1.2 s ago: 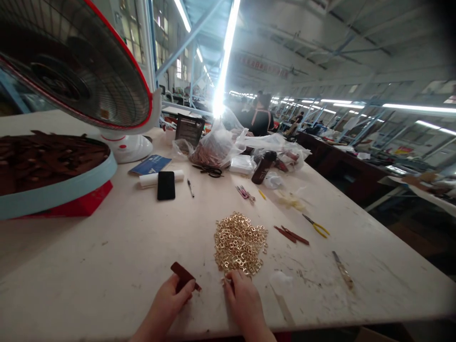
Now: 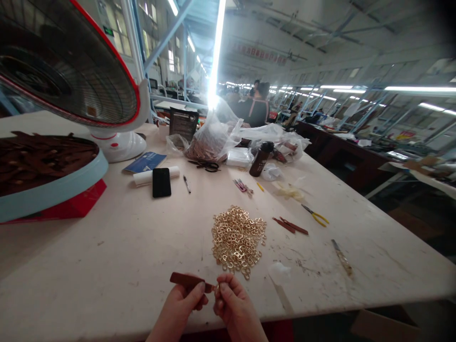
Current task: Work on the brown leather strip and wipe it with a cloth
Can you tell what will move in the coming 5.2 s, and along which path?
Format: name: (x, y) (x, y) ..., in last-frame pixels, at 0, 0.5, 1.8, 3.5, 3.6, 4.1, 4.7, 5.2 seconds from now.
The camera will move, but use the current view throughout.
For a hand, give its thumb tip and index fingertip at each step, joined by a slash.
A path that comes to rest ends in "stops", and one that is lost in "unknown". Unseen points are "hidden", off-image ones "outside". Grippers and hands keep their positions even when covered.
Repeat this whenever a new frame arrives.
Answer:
brown leather strip: (192, 282) (188, 296) (190, 296) (195, 293) (192, 289) (200, 292) (223, 286) (226, 282)
left hand: (208, 283)/(206, 287) (203, 295)/(206, 296) (207, 294)/(202, 297) (205, 300)/(206, 305) (204, 298)/(203, 306) (210, 307)/(216, 307) (215, 308)/(217, 316) (215, 304)/(212, 318)
right hand: (221, 285)/(221, 282) (215, 285)/(215, 291) (216, 291)/(212, 301) (209, 299)/(210, 314) (209, 304)/(209, 314) (210, 313)/(211, 319) (219, 301)/(218, 304) (218, 293)/(213, 281)

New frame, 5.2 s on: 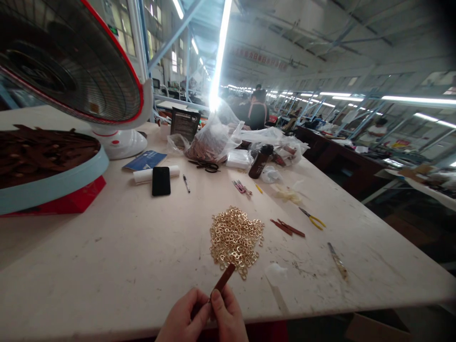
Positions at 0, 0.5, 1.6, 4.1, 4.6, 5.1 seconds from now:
brown leather strip: (223, 281) (222, 281) (225, 290) (202, 273) (201, 272) (206, 271)
left hand: (212, 303)/(209, 316) (213, 299)/(210, 309) (213, 307)/(213, 316) (191, 283)/(192, 290) (191, 281)/(191, 290) (197, 281)/(190, 295)
right hand: (215, 292)/(210, 280) (216, 290)/(209, 283) (220, 296)/(213, 290) unknown

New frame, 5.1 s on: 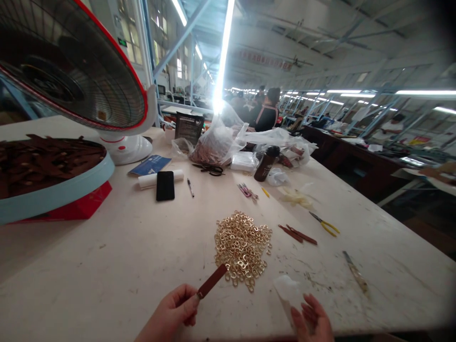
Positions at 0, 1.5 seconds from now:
small white cloth: (289, 289) (219, 312)
left hand: (201, 294)/(194, 309) (208, 310)/(204, 324)
right hand: (295, 307)/(306, 299) (238, 316)/(227, 301)

